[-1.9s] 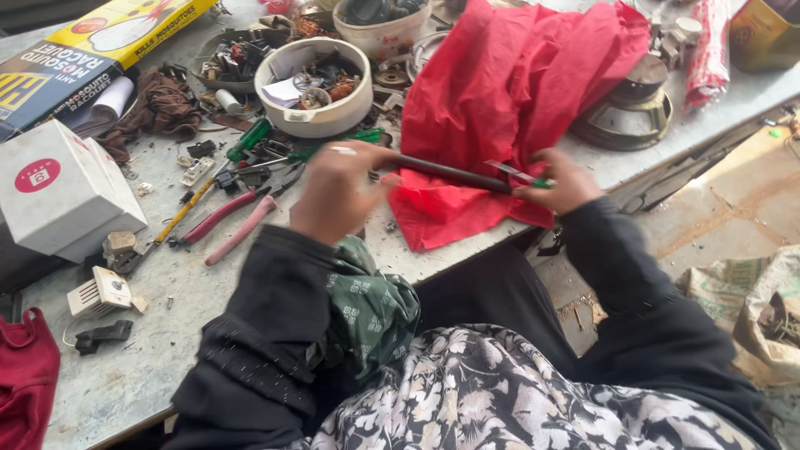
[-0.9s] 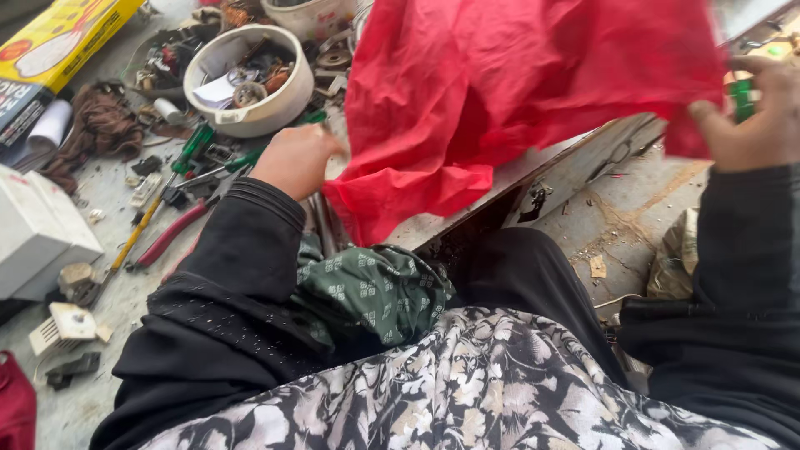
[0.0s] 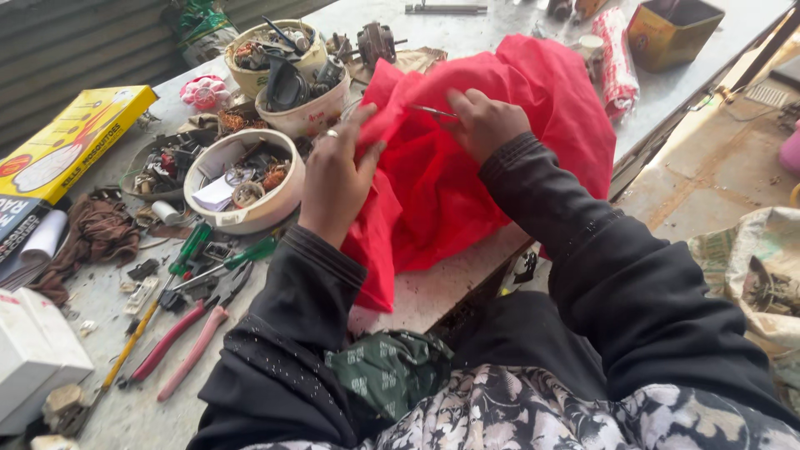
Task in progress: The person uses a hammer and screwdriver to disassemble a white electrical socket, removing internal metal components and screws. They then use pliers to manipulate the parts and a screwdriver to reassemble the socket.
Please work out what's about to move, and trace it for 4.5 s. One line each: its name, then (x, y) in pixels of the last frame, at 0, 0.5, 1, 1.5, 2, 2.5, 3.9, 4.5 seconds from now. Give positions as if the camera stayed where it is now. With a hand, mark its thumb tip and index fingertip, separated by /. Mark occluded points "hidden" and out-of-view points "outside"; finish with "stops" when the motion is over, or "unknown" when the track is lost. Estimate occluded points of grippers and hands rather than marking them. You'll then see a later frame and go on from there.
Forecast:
red fabric bag: (475, 162) (473, 157) (454, 170) (493, 154) (485, 158) (487, 151) (449, 141) (449, 141)
green-handled screwdriver: (444, 115) (434, 108) (477, 120) (519, 132) (583, 75) (484, 97) (378, 238) (386, 265)
white socket plate: hidden hidden hidden hidden (461, 109) (460, 114) (269, 310) (269, 310)
left hand: (370, 144)/(372, 120) (358, 146)/(364, 130) (336, 173)/(323, 149) (435, 172)/(459, 131) (431, 171)/(395, 106) (441, 205)/(438, 199) (318, 447)/(314, 415) (131, 386)/(133, 377)
right hand: (456, 124)/(460, 97) (449, 108)/(452, 96) (546, 87)/(529, 72) (520, 134)/(513, 118) (586, 94)/(565, 69) (483, 104)/(482, 99) (394, 256)/(373, 232) (408, 273)/(374, 268)

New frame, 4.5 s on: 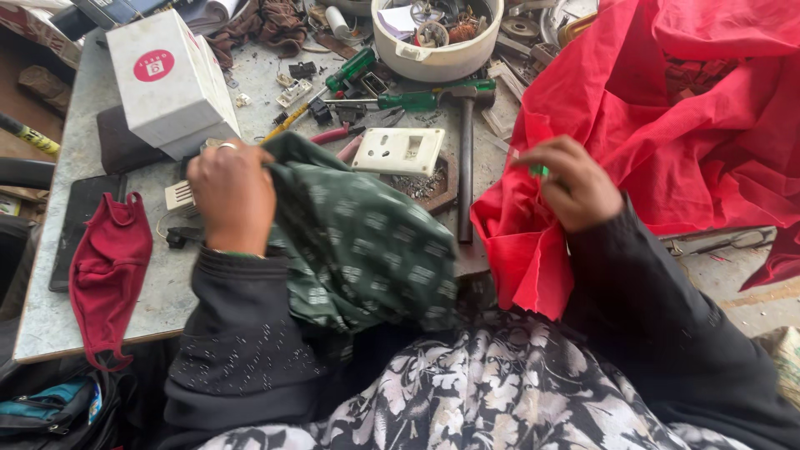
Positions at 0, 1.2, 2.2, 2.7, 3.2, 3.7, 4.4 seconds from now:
green-handled screwdriver: (532, 167) (438, 158) (447, 150) (448, 150) (436, 145) (433, 143) (528, 83)
white socket plate: (398, 151) (389, 108) (391, 99) (395, 104) (394, 116) stops
left hand: (265, 164)/(268, 157) (344, 80)/(421, 69) (379, 100)/(402, 65) (384, 97)/(415, 77) (370, 80)/(414, 81) (364, 84)/(406, 79) (389, 90)/(408, 77)
right hand: (550, 186)/(519, 165) (461, 161)/(437, 118) (471, 146)/(447, 110) (460, 156)/(442, 125) (451, 149)/(435, 129) (446, 151)/(434, 123) (533, 85)/(530, 54)

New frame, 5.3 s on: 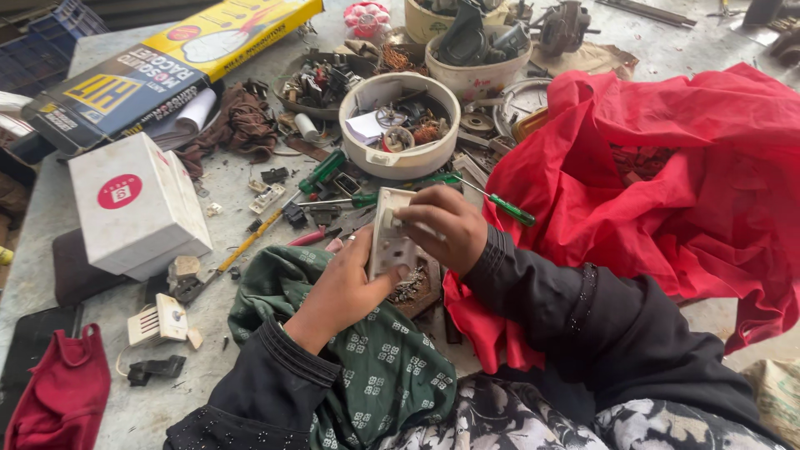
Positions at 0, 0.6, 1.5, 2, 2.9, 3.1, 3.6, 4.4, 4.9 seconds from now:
hammer with dark handle: (448, 306) (448, 306) (448, 306) (497, 246) (421, 252) (445, 215) (573, 169) (516, 206) (483, 258)
white socket plate: (394, 235) (387, 243) (382, 249) (373, 250) (378, 259) (383, 259) (386, 268) stops
left hand: (401, 266)/(387, 222) (377, 242)/(379, 223) (371, 255)/(367, 232) (362, 248)/(348, 221) (369, 266)/(353, 245) (369, 265)/(352, 242) (370, 274)/(355, 244) (372, 272)/(361, 247) (371, 274)/(362, 251)
right hand: (409, 231)/(401, 213) (415, 215)/(406, 204) (451, 235)/(473, 233) (473, 207)/(477, 212) (452, 253)/(423, 212) (458, 220)/(457, 176) (558, 150)/(581, 72) (503, 247)/(505, 191) (486, 274)/(469, 231)

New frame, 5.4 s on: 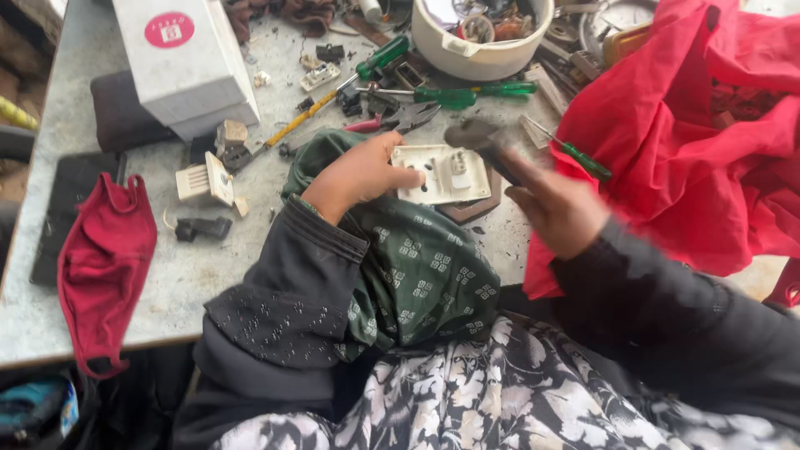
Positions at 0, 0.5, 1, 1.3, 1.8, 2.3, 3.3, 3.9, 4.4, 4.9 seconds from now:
hammer with dark handle: (506, 162) (510, 184) (568, 138) (558, 167) (530, 98) stops
white socket plate: (440, 174) (427, 200) (423, 194) (417, 181) (407, 183) (388, 118) (284, 42) stops
white socket fragment with switch: hidden (664, 418) hidden hidden hidden hidden (614, 258) (484, 131) (457, 132) (471, 133)
left hand: (418, 185)/(408, 161) (425, 195)/(418, 172) (422, 195)/(413, 177) (420, 183)/(421, 159) (399, 188)/(371, 189) (396, 110)/(389, 104) (401, 114)/(398, 90) (449, 154)/(455, 103) (453, 170)/(451, 107) (333, 83)/(323, 49)
right hand: (525, 198)/(522, 147) (515, 205)/(499, 158) (565, 162)/(594, 116) (556, 180)/(561, 147) (586, 379)/(547, 369) (478, 309)/(462, 297) (642, 265)/(623, 245) (505, 165)/(495, 109) (477, 152)/(468, 93) (486, 141)/(474, 99)

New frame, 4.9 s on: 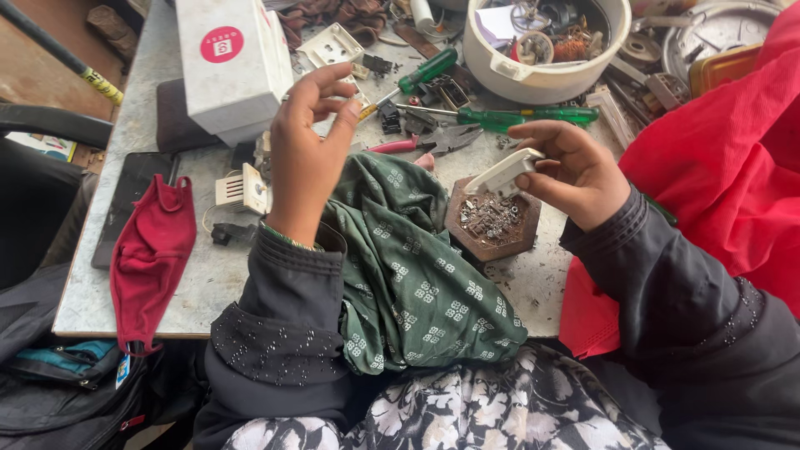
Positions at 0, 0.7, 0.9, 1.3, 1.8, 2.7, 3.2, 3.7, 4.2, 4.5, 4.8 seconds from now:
white socket fragment with switch: (504, 171) (502, 175) (504, 177) (502, 179) (539, 140) (530, 146) (536, 138) (518, 147) (510, 155) (539, 151) (542, 160)
pink-handled pliers: (412, 145) (394, 147) (396, 149) (407, 151) (343, 87) (435, 131) (455, 149) (449, 164) (443, 170) (454, 162) (454, 165)
left hand: (358, 110)/(349, 73) (388, 158)/(375, 135) (384, 166)/(376, 143) (400, 163)/(388, 134) (364, 107)/(350, 103) (422, 165)/(427, 119) (434, 179)/(439, 152) (448, 186)/(446, 133) (447, 186)/(457, 125) (448, 187)/(459, 125) (447, 193)/(463, 127)
right hand: (521, 182)/(513, 132) (502, 184)/(500, 137) (499, 182)/(496, 135) (501, 180)/(496, 133) (560, 129)/(551, 99) (516, 186)/(551, 104) (516, 176)/(546, 99) (508, 184)/(543, 92) (509, 187)/(522, 113) (546, 184)/(536, 107) (556, 185)/(534, 113)

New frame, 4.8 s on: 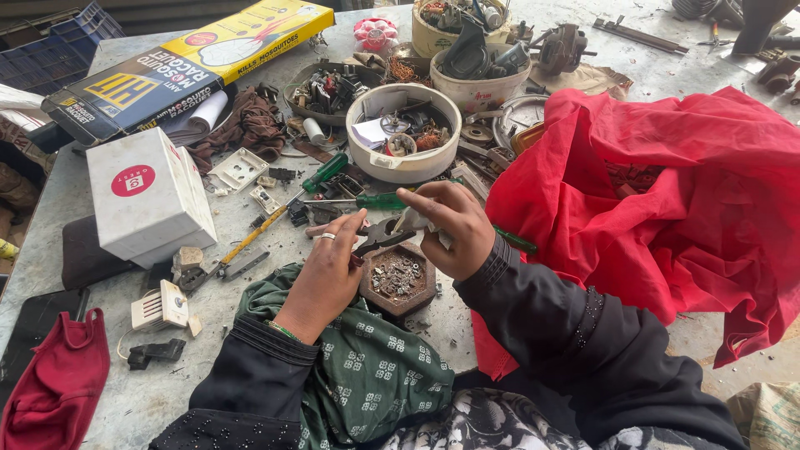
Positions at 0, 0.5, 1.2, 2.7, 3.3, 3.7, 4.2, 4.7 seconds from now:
white socket fragment with switch: (419, 221) (415, 224) (419, 230) (434, 200) (398, 232) (404, 237) (401, 241) (400, 244)
pink-handled pliers: (362, 240) (356, 243) (360, 252) (316, 227) (289, 243) (298, 239) stops
left hand: (361, 263)/(360, 210) (357, 259)/(351, 221) (362, 266)/(359, 228) (254, 243)/(281, 210) (233, 226)/(253, 224) (232, 227)/(264, 222) (239, 223)/(269, 221) (248, 220)/(247, 213)
right hand: (437, 238)/(401, 190) (420, 238)/(408, 188) (404, 270)/(389, 220) (422, 204)/(405, 192) (401, 246)/(386, 208) (402, 249)/(401, 220) (390, 267)/(377, 228) (386, 258)/(382, 229)

